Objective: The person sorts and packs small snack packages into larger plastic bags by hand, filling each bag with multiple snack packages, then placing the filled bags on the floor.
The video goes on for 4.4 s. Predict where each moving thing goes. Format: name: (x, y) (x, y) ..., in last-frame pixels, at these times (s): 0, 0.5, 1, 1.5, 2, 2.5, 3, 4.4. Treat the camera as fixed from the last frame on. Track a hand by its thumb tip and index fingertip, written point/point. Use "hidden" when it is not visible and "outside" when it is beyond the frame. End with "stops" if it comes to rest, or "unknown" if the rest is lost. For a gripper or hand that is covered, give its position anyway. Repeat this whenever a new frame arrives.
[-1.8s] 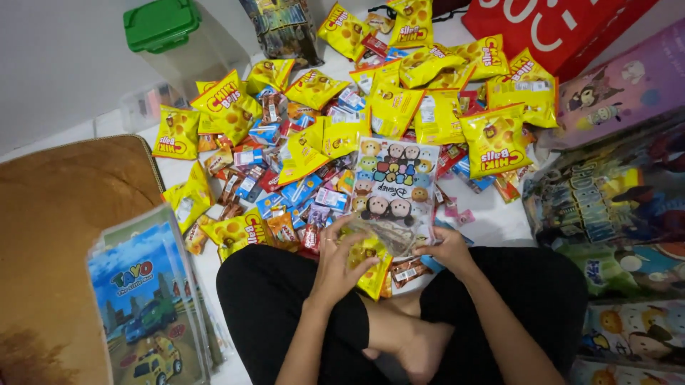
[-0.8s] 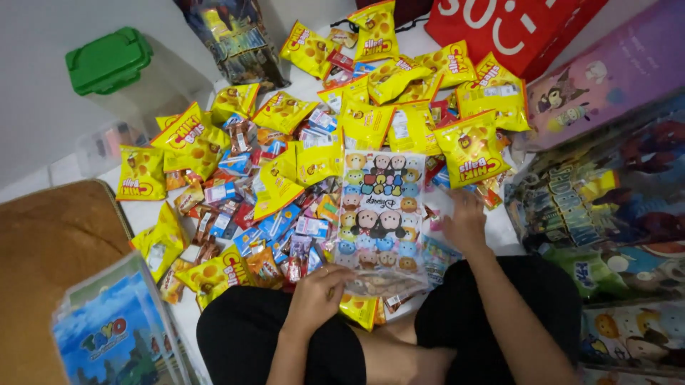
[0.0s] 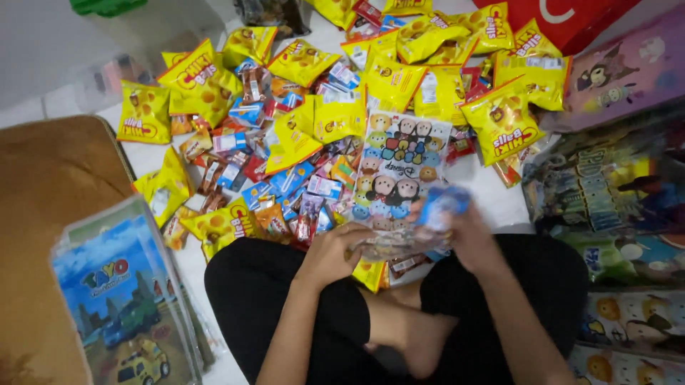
Disney Tsum Tsum plastic bag: (398, 182) (396, 184) (397, 181) (399, 182) (386, 195) (382, 202) (383, 247) (399, 233)
small blue milk carton: (442, 209) (378, 243) (384, 240) (382, 235) (371, 227) (366, 218) hidden hidden
left hand: (361, 249)/(376, 238) (359, 254)/(374, 231) (364, 266)/(367, 248) (354, 239)/(355, 240) (329, 239)/(338, 240) (332, 227)/(332, 229) (320, 227)/(325, 233) (343, 261)/(357, 240)
right hand: (437, 214)/(437, 198) (382, 255)/(384, 231) (408, 266)/(411, 243) (420, 246)/(422, 244) (433, 234)/(430, 234) (442, 226)/(440, 221) (475, 213)/(486, 195) (454, 243)/(442, 210)

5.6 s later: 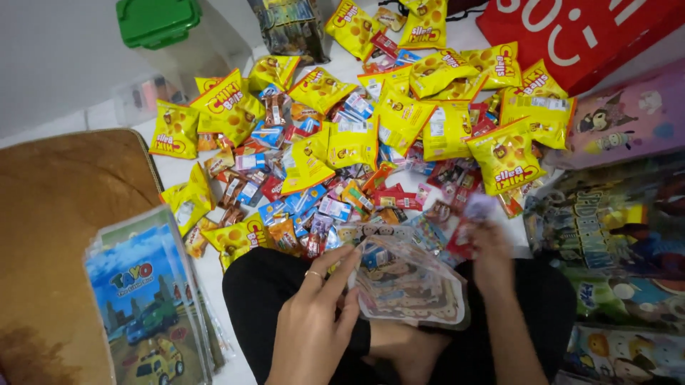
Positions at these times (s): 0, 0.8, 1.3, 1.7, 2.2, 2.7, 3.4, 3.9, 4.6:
Disney Tsum Tsum plastic bag: (405, 276) (405, 279) (404, 276) (404, 284) (407, 279) (398, 267) (410, 289) (413, 284) (414, 282)
purple and red snack packet: (472, 219) (394, 254) (388, 252) (387, 258) (394, 254) (394, 244) (393, 262) (392, 263) (405, 256)
brown wafer packet: (437, 210) (437, 210) (440, 213) (480, 283) (405, 268) (402, 258) (398, 276) (404, 273) (415, 266)
small pink candy: hidden hidden hidden (478, 242) hidden hidden (426, 280) hidden hidden
right hand: (468, 232)/(478, 221) (477, 211)/(479, 196) (436, 223)/(437, 204) (531, 291)/(511, 289) (479, 197)/(473, 182) (430, 219)/(432, 207) (460, 285)/(449, 281) (484, 236)/(487, 207) (472, 228)/(477, 219)

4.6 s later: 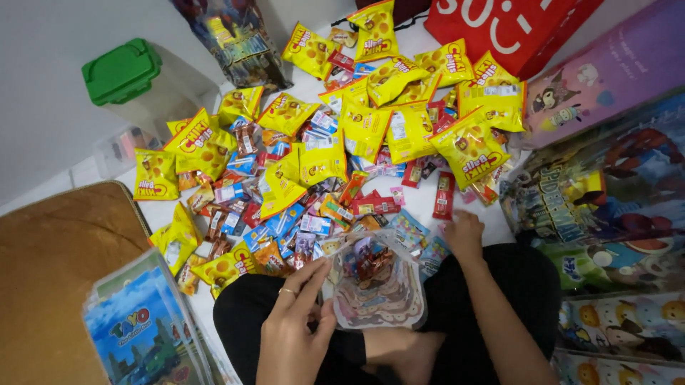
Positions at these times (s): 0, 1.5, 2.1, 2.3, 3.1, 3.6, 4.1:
Disney Tsum Tsum plastic bag: (375, 282) (371, 284) (368, 279) (356, 272) (365, 282) (367, 270) (355, 273)
yellow Chiki Balls packet: (470, 148) (470, 148) (452, 186) (467, 176) (405, 248) (376, 254) (346, 273)
purple and red snack packet: (363, 259) (347, 274) hidden hidden hidden hidden hidden
left hand: (326, 302)/(331, 262) (322, 307)/(328, 265) (321, 303)/(321, 270) (305, 297)/(305, 261) (331, 293)/(344, 253) (326, 286)/(340, 254) (290, 290)/(299, 255)
right hand: (451, 222)/(454, 212) (409, 275)/(405, 258) (448, 187)/(468, 172) (465, 178)/(473, 168) (419, 262)/(420, 225) (401, 260)/(393, 232) (403, 247)/(388, 243)

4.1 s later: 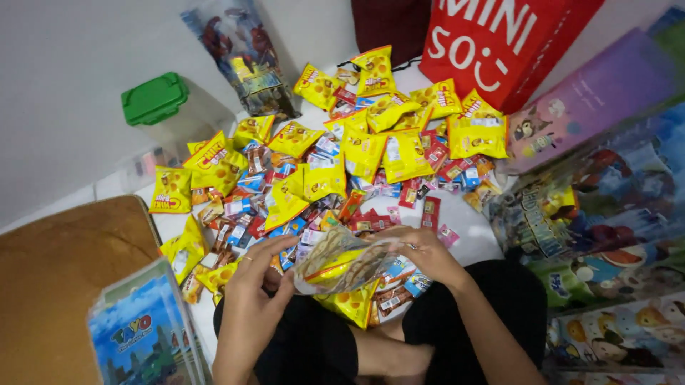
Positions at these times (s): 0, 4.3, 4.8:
Disney Tsum Tsum plastic bag: (345, 264) (213, 88) (213, 88)
blue Tayo plastic bag: (141, 337) (141, 375) outside
left hand: (287, 271)/(296, 241) outside outside

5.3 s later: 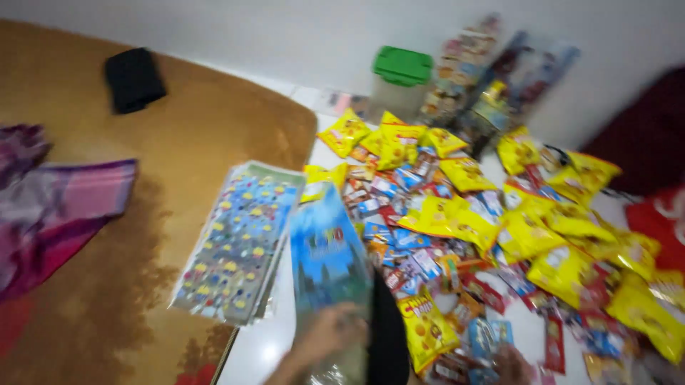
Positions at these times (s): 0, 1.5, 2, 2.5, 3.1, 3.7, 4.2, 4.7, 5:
blue Tayo plastic bag: (330, 280) (538, 341) (481, 310) (489, 316) (503, 320) (481, 314) (479, 310) (480, 310) (490, 323)
small blue milk carton: hidden (423, 243) (423, 243) (423, 243) (423, 243) (425, 243) (420, 249) (474, 353) (469, 351)
left hand: (363, 325)/(362, 324) (474, 311)/(476, 297) (441, 315)/(439, 305) (474, 355)/(484, 340) (453, 326)/(480, 331) (436, 258)/(438, 245) (427, 235)/(427, 241) (468, 351)/(486, 343) (462, 333)/(470, 334)
right hand: (514, 360)/(500, 342) (592, 384)/(583, 371) (477, 356)/(493, 354) (467, 359)/(479, 353) (501, 368)/(518, 348) (495, 373)/(500, 343) (487, 365)/(495, 338) (482, 375)/(490, 344) (477, 374)/(488, 341)

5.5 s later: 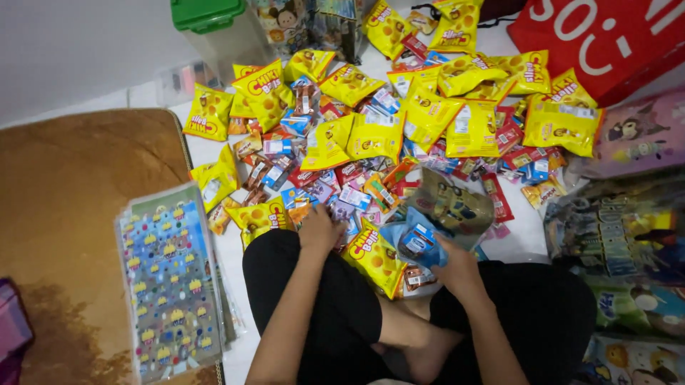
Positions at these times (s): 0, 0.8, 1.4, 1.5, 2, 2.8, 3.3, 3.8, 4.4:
blue Tayo plastic bag: (441, 219) (450, 214) (447, 214) (445, 213) (446, 211) (449, 215) stops
purple and red snack packet: (336, 222) (429, 242) hidden hidden hidden hidden hidden hidden hidden
orange and green snack packet: (381, 194) (381, 194) (381, 194) (381, 194) (375, 184) (419, 244) hidden hidden hidden
left hand: (348, 225)/(329, 207) (427, 240)/(431, 234) (417, 230)/(420, 221) (391, 209)/(399, 198) (377, 193)/(384, 183) (411, 237)/(417, 238) (404, 183)/(399, 171) (408, 176)/(402, 163) (404, 240)/(409, 241)

